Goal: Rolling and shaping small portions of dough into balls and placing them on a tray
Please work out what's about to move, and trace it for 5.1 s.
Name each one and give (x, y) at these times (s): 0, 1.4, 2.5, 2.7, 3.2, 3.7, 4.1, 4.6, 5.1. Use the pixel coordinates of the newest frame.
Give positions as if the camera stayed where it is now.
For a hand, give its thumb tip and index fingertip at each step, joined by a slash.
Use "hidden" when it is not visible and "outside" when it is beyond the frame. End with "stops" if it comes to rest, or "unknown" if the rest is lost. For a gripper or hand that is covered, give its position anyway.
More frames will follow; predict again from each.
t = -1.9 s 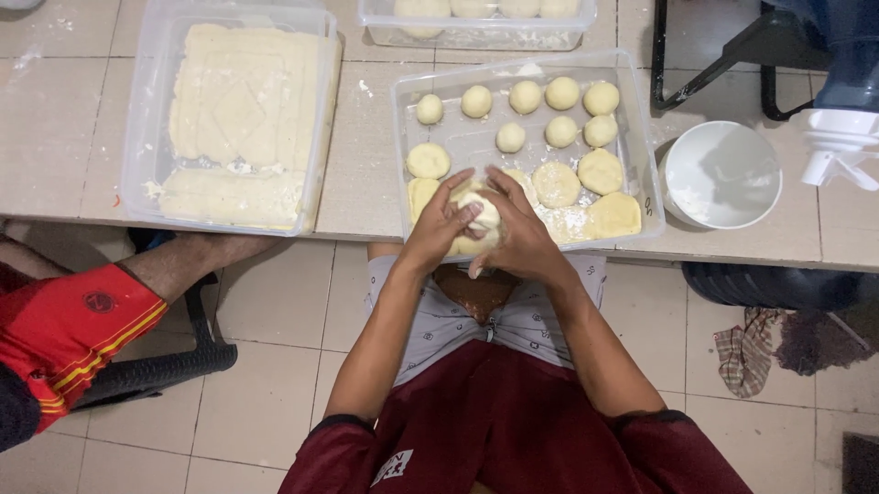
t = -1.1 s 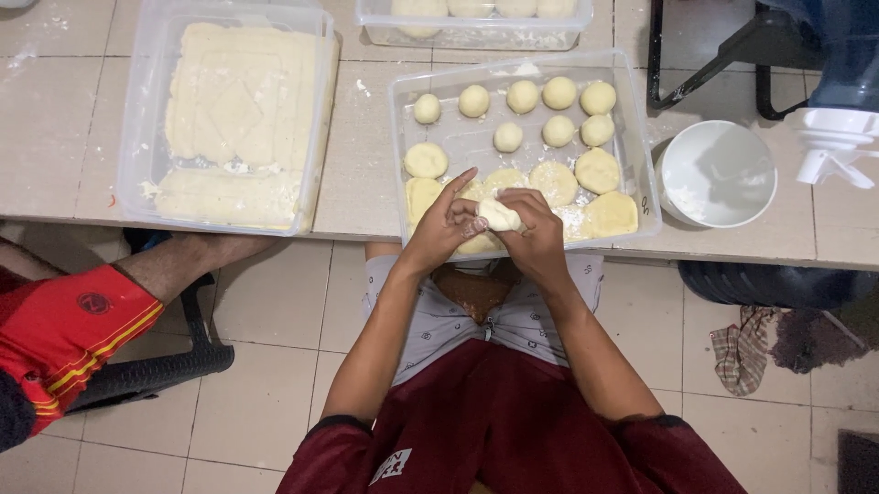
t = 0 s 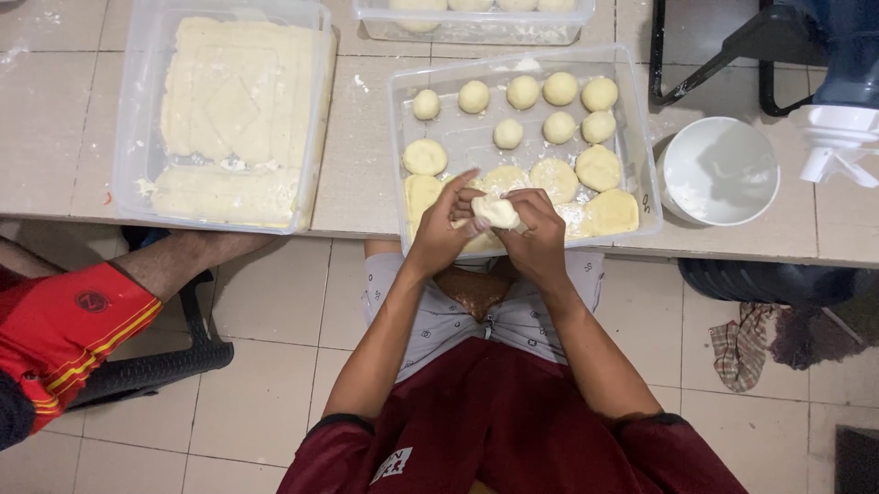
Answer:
small pale dough portion: (496, 211) (488, 219) (496, 213) (485, 217) (475, 204) (493, 207) (471, 217) (491, 208) (476, 204)
left hand: (488, 216)/(476, 175) (478, 210)/(476, 165) (471, 200)/(484, 174) (477, 209)/(466, 163) (467, 200)/(449, 159) (479, 198)/(480, 171) (468, 204)/(456, 168) (489, 218)/(483, 177) (474, 213)/(469, 184)
right hand: (482, 217)/(494, 211) (474, 233)/(473, 198) (482, 219)/(486, 199) (476, 231)/(474, 197) (470, 220)/(479, 182) (488, 215)/(494, 204) (465, 253)/(479, 185) (483, 218)/(490, 205) (473, 233)/(494, 175)

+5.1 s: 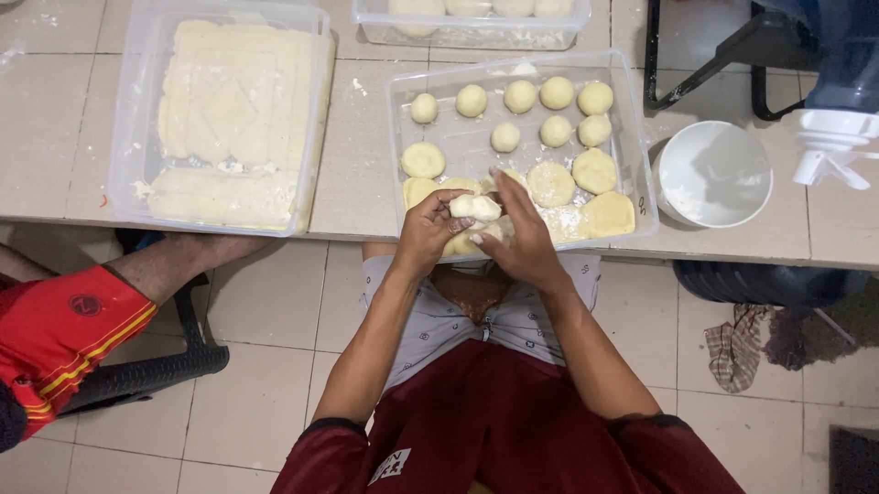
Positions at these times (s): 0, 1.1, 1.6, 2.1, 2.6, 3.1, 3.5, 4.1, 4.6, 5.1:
right hand: (473, 235)/(493, 178) (516, 217)/(540, 168) (703, 180)/(699, 164) (687, 196)/(684, 203) (689, 169)/(691, 164) (505, 203)/(501, 190) (493, 199)/(485, 199) (491, 204)/(480, 203) (482, 216)/(475, 201) (494, 222)/(496, 205)

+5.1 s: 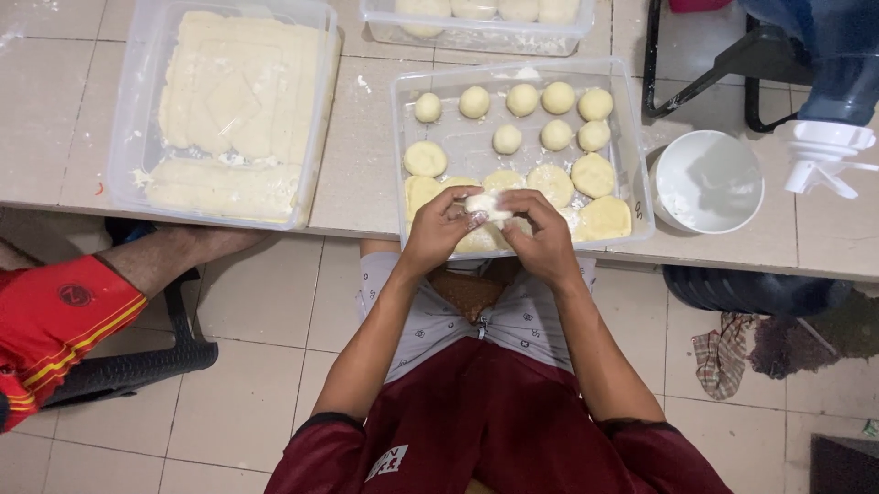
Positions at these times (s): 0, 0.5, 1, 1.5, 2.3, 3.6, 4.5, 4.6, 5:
small pale dough portion: (486, 206) (484, 203) (492, 197) (493, 210) (486, 208) (464, 197) (464, 205) (457, 203) (481, 205)
left hand: (485, 217)/(480, 187) (475, 210)/(472, 186) (483, 211)/(479, 190) (488, 223)/(489, 188) (477, 211)/(473, 184) (472, 205)/(459, 176) (472, 207)/(463, 185) (466, 205)/(459, 184) (479, 218)/(476, 186)
right hand: (496, 218)/(499, 202) (496, 211)/(492, 190) (503, 205)/(504, 174) (491, 217)/(493, 195) (490, 218)/(494, 175) (543, 195)/(528, 164) (510, 214)/(501, 174) (510, 209)/(510, 166) (488, 216)/(492, 191)

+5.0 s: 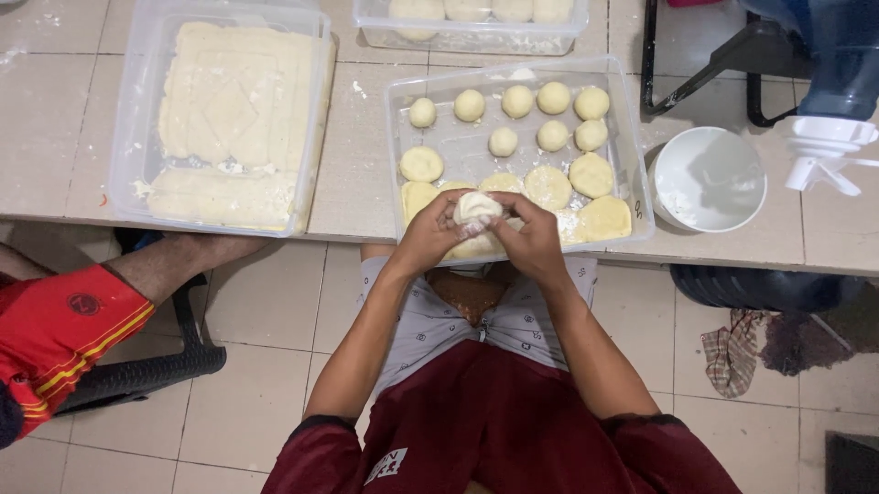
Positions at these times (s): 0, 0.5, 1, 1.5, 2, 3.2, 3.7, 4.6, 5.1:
small pale dough portion: (477, 210) (465, 210) (470, 204) (484, 210) (476, 203) (463, 194) (473, 209) (473, 206) (484, 212)
left hand: (475, 223)/(471, 190) (462, 221)/(469, 189) (465, 214)/(465, 180) (476, 224)/(474, 195) (468, 222)/(462, 200) (463, 212)/(451, 187) (465, 216)/(461, 194) (465, 221)/(462, 198) (474, 225)/(470, 201)

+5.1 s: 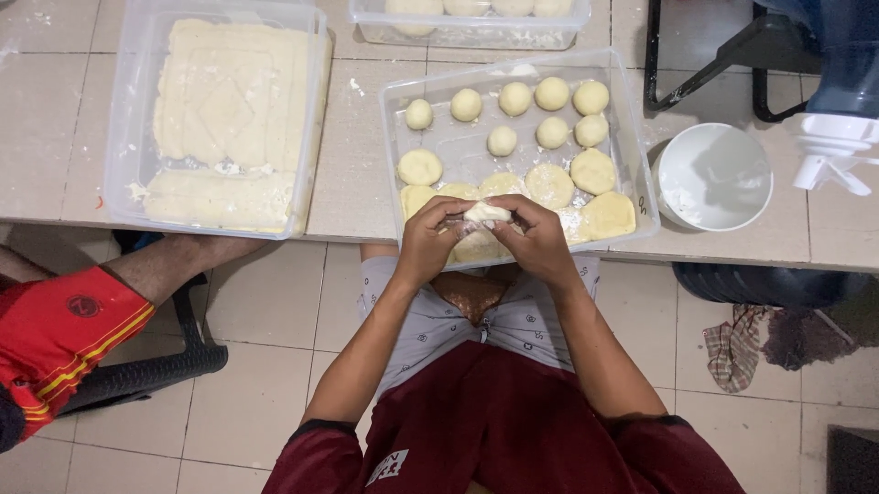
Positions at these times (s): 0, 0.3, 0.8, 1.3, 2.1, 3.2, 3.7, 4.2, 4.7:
small pale dough portion: (485, 213) (470, 199) (488, 216) (482, 207) (479, 207) (478, 216) (505, 215) (497, 212) (485, 220)
left hand: (475, 225)/(471, 202) (459, 211)/(459, 194) (479, 231)/(467, 196) (474, 223)/(469, 199) (470, 220)/(459, 194) (470, 219)/(464, 203) (491, 242)/(494, 208) (481, 228)/(481, 209) (484, 219)/(489, 200)
right hand: (486, 222)/(485, 198) (490, 217)/(489, 187) (488, 226)/(486, 201) (486, 220)/(487, 195) (483, 223)/(494, 187) (470, 235)/(472, 193) (495, 220)/(492, 201) (492, 211)/(492, 192) (496, 208)/(505, 163)

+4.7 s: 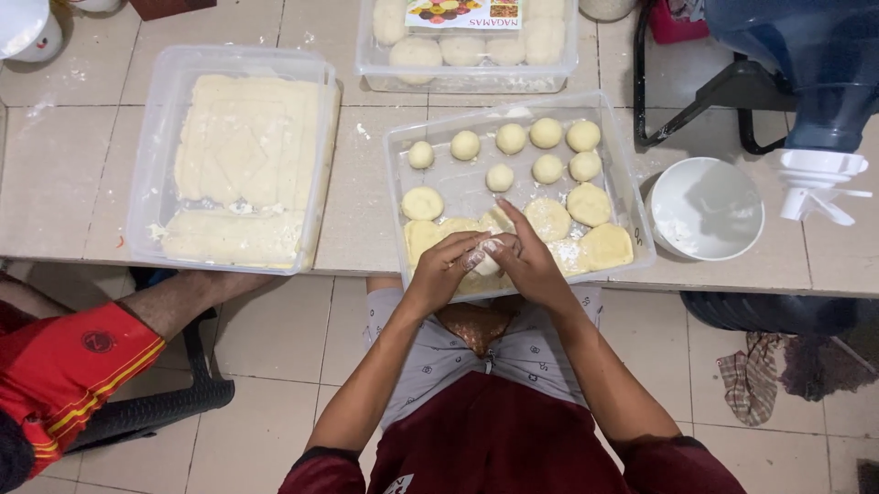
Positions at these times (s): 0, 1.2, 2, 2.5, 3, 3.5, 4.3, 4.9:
small pale dough portion: (485, 257) (486, 259) (478, 248) (474, 257) (461, 248) (479, 264) (467, 264) (467, 264)
left hand: (484, 255)/(488, 237) (481, 263)/(478, 244) (482, 255)/(477, 226) (466, 247)/(464, 225) (469, 255)/(457, 213) (490, 266)/(468, 208) (484, 260)/(460, 207) (475, 260)/(458, 209)
right hand: (494, 245)/(503, 203) (490, 253)/(488, 223) (483, 258)/(484, 235) (469, 271)/(474, 236) (467, 276)/(473, 228) (466, 268)/(473, 247) (460, 281)/(463, 236) (461, 287)/(461, 245)

